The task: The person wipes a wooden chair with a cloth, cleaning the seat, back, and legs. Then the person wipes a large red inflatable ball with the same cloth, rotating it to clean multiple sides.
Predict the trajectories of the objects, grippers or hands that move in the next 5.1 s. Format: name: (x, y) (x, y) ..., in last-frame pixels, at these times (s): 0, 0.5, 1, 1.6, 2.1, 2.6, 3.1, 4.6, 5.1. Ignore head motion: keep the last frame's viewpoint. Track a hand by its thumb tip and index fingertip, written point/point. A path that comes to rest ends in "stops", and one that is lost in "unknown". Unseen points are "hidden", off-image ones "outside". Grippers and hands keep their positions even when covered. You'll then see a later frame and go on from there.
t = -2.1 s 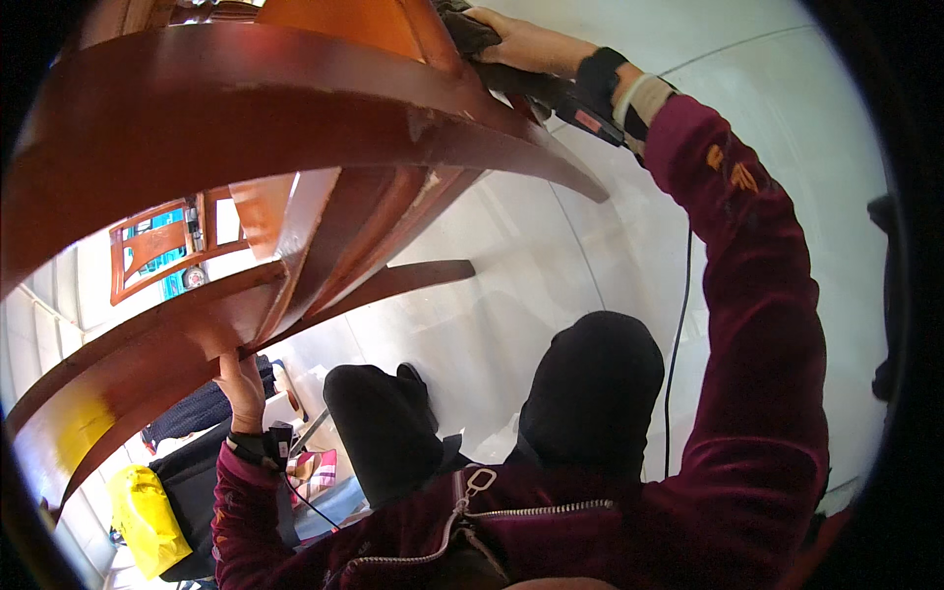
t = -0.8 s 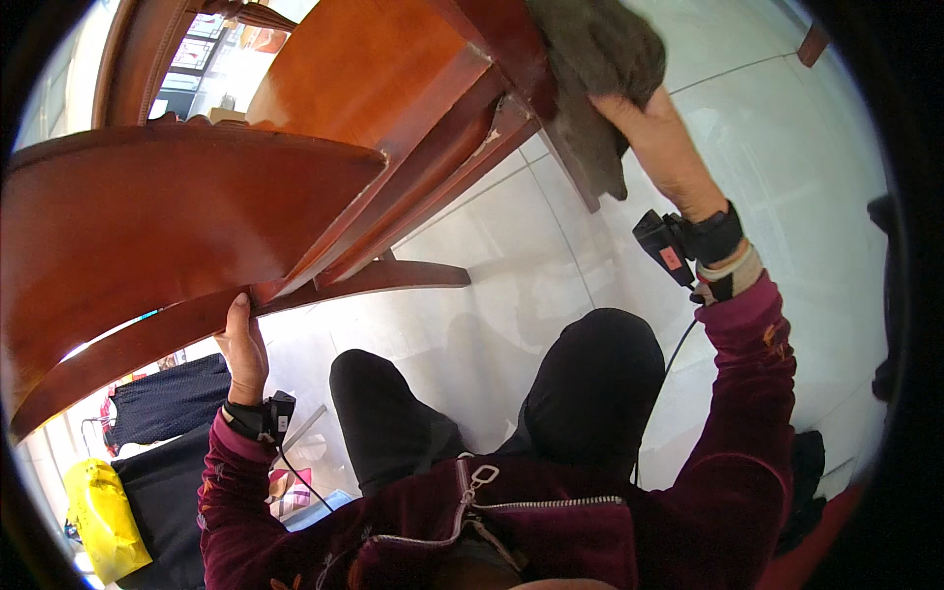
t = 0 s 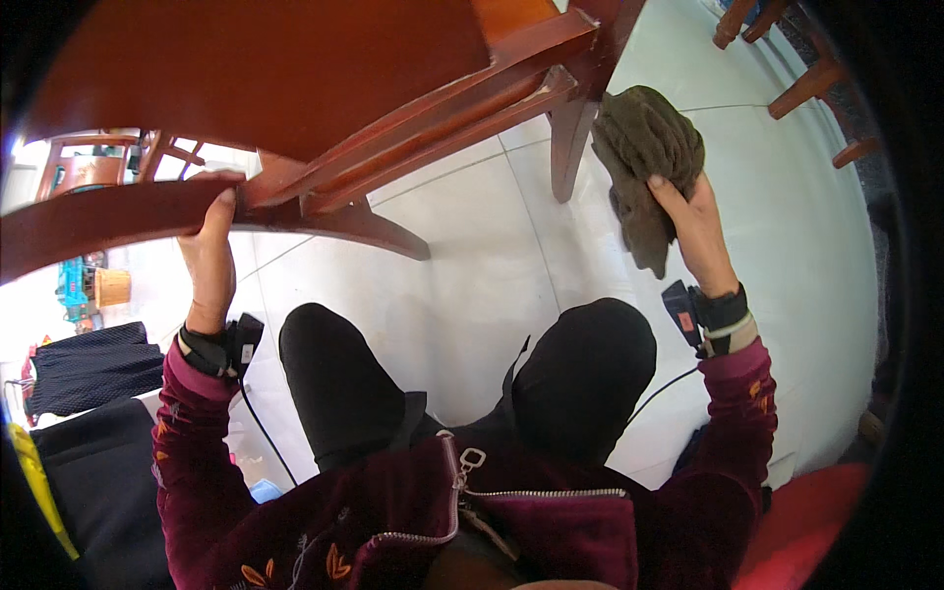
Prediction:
olive-brown cleaning cloth: (646, 159) (495, 145) (436, 177) (403, 200) (316, 294) (264, 284) (261, 261) (186, 367) (134, 301)
left hand: (227, 194)/(231, 178) (261, 186)/(254, 155) (266, 189)/(234, 146) (263, 193)/(216, 152) (250, 305)/(315, 250) (226, 282)/(265, 239) (226, 261)/(254, 234) (172, 385)/(193, 366) (119, 316)/(142, 296)
right hand: (646, 169)/(646, 137) (529, 176)/(488, 122) (491, 185)/(425, 148) (428, 204)/(389, 159) (359, 311)/(317, 261) (319, 290)/(273, 232) (312, 171)/(282, 151) (451, 231)/(432, 151) (414, 242)/(394, 167)

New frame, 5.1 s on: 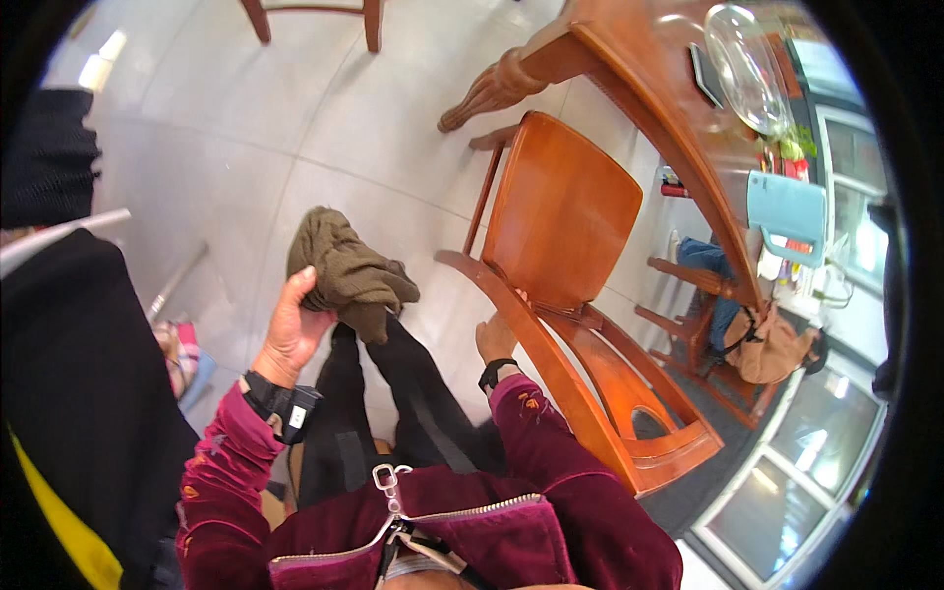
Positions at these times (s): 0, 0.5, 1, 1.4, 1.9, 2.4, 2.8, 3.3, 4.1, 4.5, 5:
olive-brown cleaning cloth: (348, 273) (402, 191) (418, 159) (478, 186) (541, 199) (587, 216) (569, 234) (513, 166) (288, 76) (394, 173) (569, 197)
left hand: (307, 268)/(332, 252) (358, 179)/(393, 170) (380, 130)/(418, 120) (449, 113)/(484, 130) (498, 120)/(509, 121) (596, 121)/(600, 137) (579, 120)/(584, 133) outside/(582, 16) outside (422, 46)/(502, 69) (505, 86)/(524, 82)
right hand: (490, 320)/(511, 291) (420, 324)/(434, 314) (477, 206)/(439, 167) (501, 242)/(518, 195) (562, 268)/(587, 222) (597, 283)/(628, 228) (585, 289)/(608, 243) (578, 278)/(593, 213) (468, 238)/(558, 158) (401, 184)/(445, 127) (598, 223)/(599, 196)

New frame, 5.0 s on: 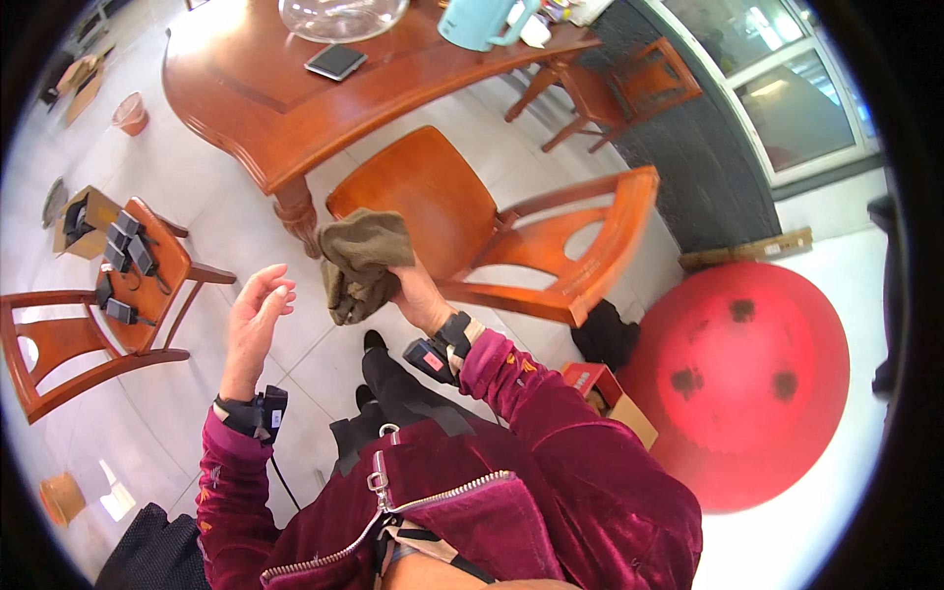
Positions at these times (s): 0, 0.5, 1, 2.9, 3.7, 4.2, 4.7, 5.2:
olive-brown cleaning cloth: (361, 261) (396, 156) (302, 147) (403, 214) (436, 281) (570, 472) (599, 463) (546, 425)
left hand: (281, 290)/(283, 269) (258, 192)/(258, 182) (235, 162)/(238, 157) (265, 140)/(271, 141) (304, 150)/(306, 138) (304, 152)/(307, 137) (320, 134)/(317, 125) (563, 212)/(561, 204)
right hand: (381, 253)/(374, 231) (411, 154)/(419, 135) (307, 180)/(291, 142) (415, 218)/(418, 203) (447, 291)/(450, 270) (580, 494)/(576, 490) (609, 483)/(595, 484) (555, 436)/(548, 426)

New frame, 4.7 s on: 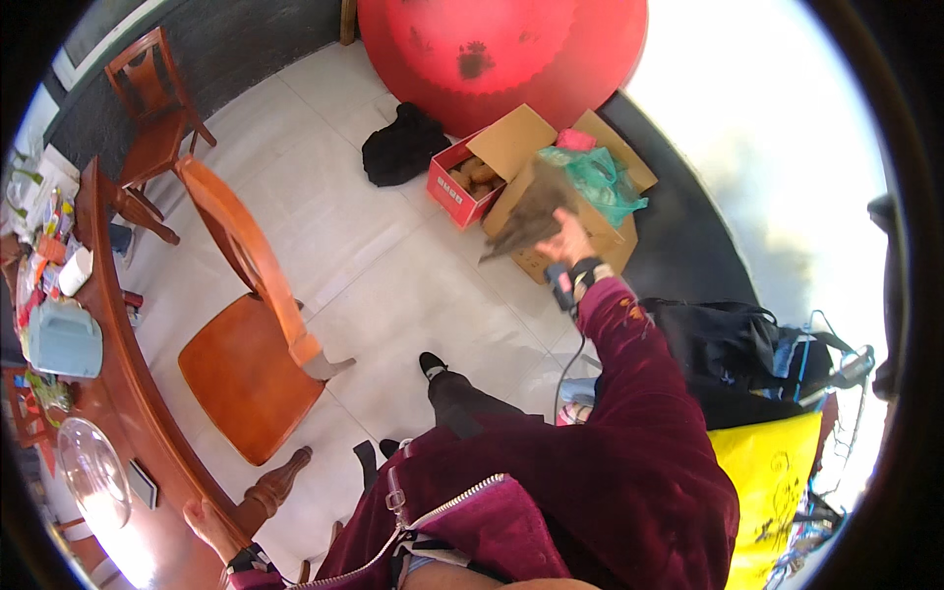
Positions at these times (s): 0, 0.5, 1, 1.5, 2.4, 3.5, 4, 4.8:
olive-brown cleaning cloth: (531, 212) (474, 265) (497, 265) (476, 250) (484, 240) (468, 240) (465, 212) (469, 223)
left hand: (200, 495)/(194, 496) (219, 318)/(214, 307) (179, 187)/(203, 149) (53, 357)/(34, 270) (165, 406)/(232, 315) (321, 193)/(318, 183) (288, 233)/(288, 223) (271, 223)/(272, 212)
right hand: (558, 208)/(556, 216) (489, 258)/(477, 261) (510, 249)/(498, 252) (488, 233)/(480, 237) (498, 227)/(489, 232) (483, 225)/(473, 229) (473, 204)/(464, 206) (479, 213)/(470, 214)

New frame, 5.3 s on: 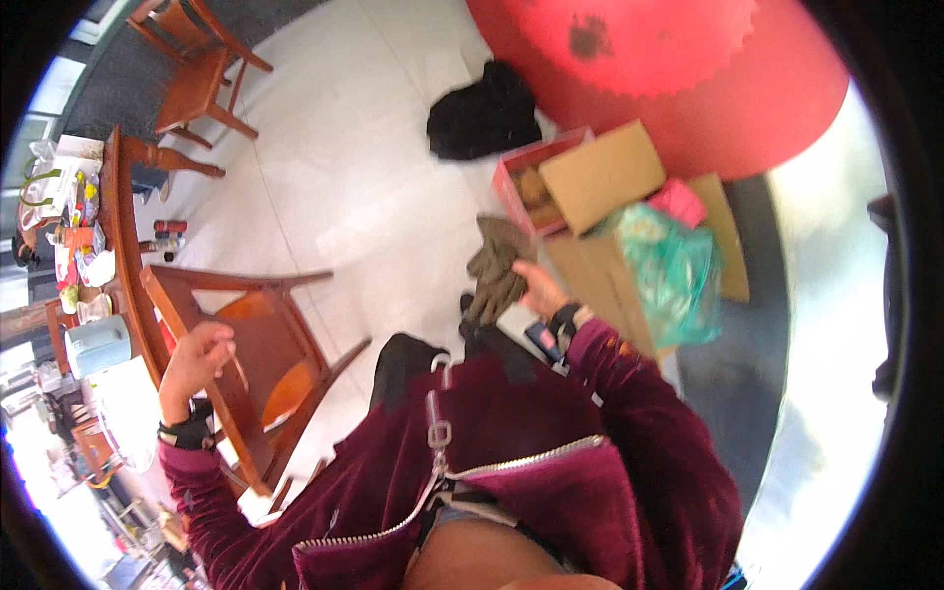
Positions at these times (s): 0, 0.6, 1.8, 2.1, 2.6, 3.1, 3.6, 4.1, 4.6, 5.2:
olive-brown cleaning cloth: (497, 268) (496, 185) (472, 3) outside hidden hidden hidden hidden hidden hidden
left hand: (231, 349)/(229, 337) (109, 54)/(157, 2) unknown
right hand: (512, 263)/(497, 257) (509, 177)/(501, 177) outside outside unknown

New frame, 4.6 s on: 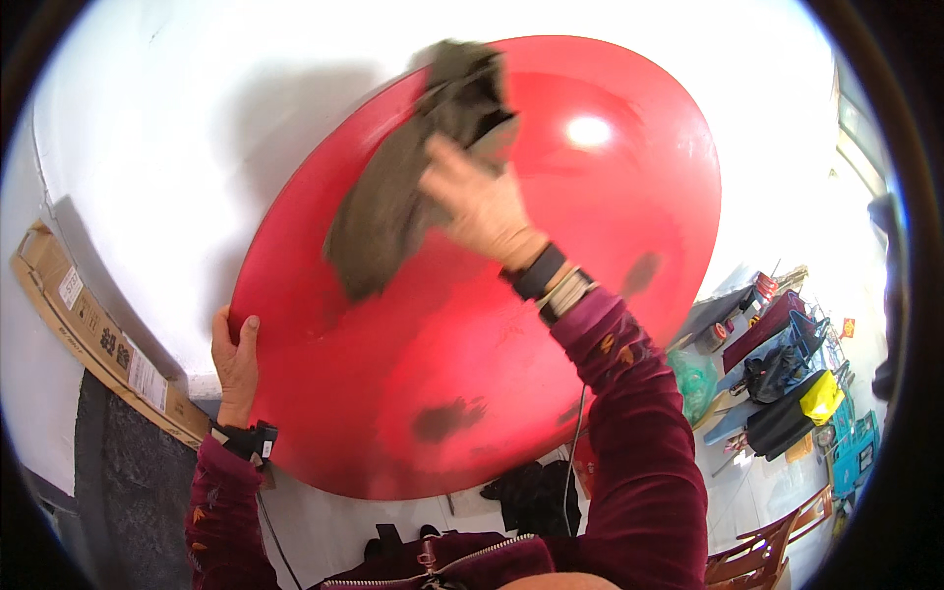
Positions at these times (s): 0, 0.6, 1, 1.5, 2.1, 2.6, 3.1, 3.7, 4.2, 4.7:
olive-brown cleaning cloth: (420, 162) (618, 72) (398, 143) (315, 232) (668, 185) (605, 104) (708, 179) (592, 108) (694, 95) (523, 86)
left hand: (250, 321)/(243, 312) (247, 320)/(240, 310) (247, 317)/(250, 307) (237, 319)/(248, 306) (218, 324)/(227, 313) (202, 332)/(208, 319) (202, 334)/(206, 321) (214, 328)/(222, 318) (214, 332)/(219, 319) (223, 328)/(229, 313)
right hand: (438, 210)/(422, 180) (597, 92)/(619, 75) (403, 188)/(402, 165) (346, 283)/(326, 264) (641, 194)/(651, 194) (614, 131)/(621, 98) (696, 186)/(698, 180) (578, 154)/(583, 115) (676, 101)/(687, 104) (504, 134)/(500, 115)

